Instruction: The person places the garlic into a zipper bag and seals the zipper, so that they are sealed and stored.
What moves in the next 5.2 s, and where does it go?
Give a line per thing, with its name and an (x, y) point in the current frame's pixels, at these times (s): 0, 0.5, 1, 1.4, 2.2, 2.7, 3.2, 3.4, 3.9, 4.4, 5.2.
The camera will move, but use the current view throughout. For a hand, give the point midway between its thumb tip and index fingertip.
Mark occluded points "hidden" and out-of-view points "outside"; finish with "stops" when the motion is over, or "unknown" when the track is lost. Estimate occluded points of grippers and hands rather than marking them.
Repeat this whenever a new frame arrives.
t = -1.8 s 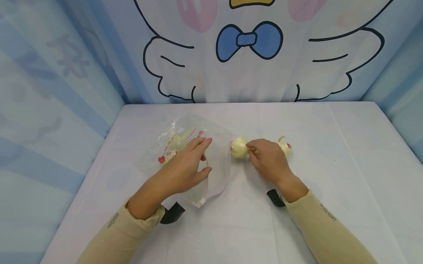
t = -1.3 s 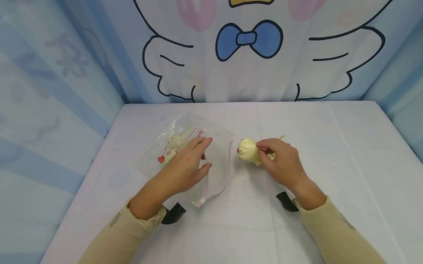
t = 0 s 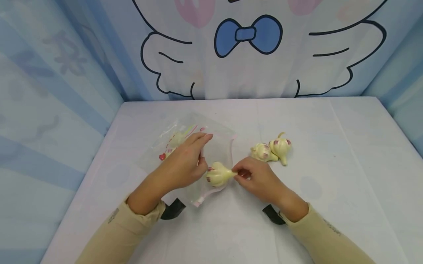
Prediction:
pale garlic bulb: (218, 175) (214, 174) (211, 172) (209, 175) hidden hidden hidden hidden hidden hidden hidden
right hand: (235, 174) (227, 173) (223, 172) (218, 172) (213, 171) (207, 176) (205, 181) (205, 181) (227, 174) (266, 152) (263, 155)

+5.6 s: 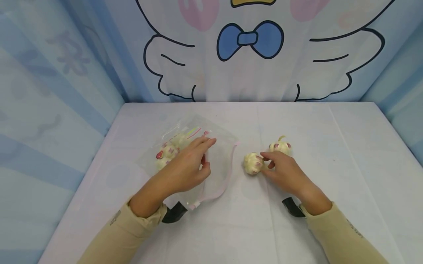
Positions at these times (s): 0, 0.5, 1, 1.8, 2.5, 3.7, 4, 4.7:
pale garlic bulb: (253, 164) (250, 165) (247, 164) (240, 171) (223, 172) (211, 173) (210, 173) hidden
right hand: (262, 161) (257, 162) (254, 163) (251, 174) (235, 176) (220, 172) (218, 172) (214, 175)

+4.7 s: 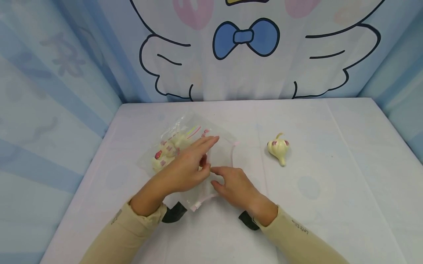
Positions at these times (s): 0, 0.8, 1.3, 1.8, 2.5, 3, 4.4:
pale garlic bulb: (278, 147) (278, 147) (278, 147) (278, 147) (277, 147) (275, 145) (266, 149)
right hand: (212, 174) (206, 176) (214, 172) (249, 155) (280, 148) (281, 145) (282, 152)

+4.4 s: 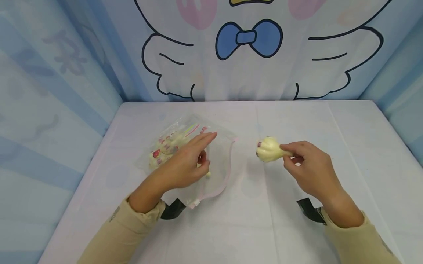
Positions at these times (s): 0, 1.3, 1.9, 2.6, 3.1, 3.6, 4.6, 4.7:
pale garlic bulb: (268, 150) (218, 162) (215, 163) (211, 164) (210, 166) hidden hidden hidden
right hand: (284, 153) (229, 162) (227, 164) (220, 171) (217, 174) (213, 174) (235, 156) (237, 152)

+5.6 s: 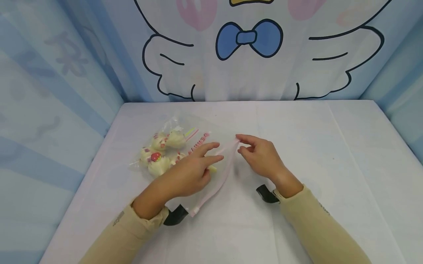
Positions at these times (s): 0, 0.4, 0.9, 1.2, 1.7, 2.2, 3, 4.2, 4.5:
clear zipper bag with pink print: (188, 157) (190, 156) (191, 155) (192, 155) (200, 143) (206, 140) (208, 139) stops
pale garlic bulb: (159, 166) (161, 166) (164, 165) (164, 164) (174, 146) (181, 137) (183, 136) stops
pale garlic bulb: (178, 158) (182, 160) (184, 161) (185, 162) (190, 148) (196, 142) (198, 143) (200, 140) (201, 140)
pale garlic bulb: hidden hidden (205, 163) (206, 163) (207, 153) (211, 148) (216, 149) (217, 144) (219, 142)
left hand: (217, 163) (214, 171) (212, 178) (207, 198) (195, 190) (187, 179) (192, 176) (191, 172) (190, 172)
right hand: (240, 142) (242, 139) (243, 139) (243, 138) (252, 136) (259, 137) (256, 133) (200, 167) (205, 165)

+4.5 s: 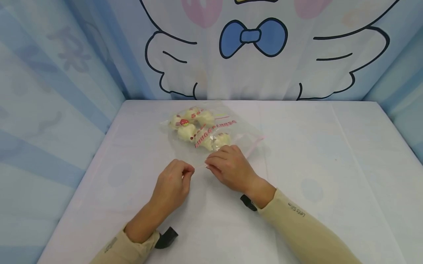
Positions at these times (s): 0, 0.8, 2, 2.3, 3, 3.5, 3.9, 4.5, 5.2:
pale garlic bulb: (221, 142) (224, 136) stops
right hand: (208, 164) (229, 153) (253, 144) (255, 143) (258, 141) (261, 140) (264, 140) (266, 139) (262, 142)

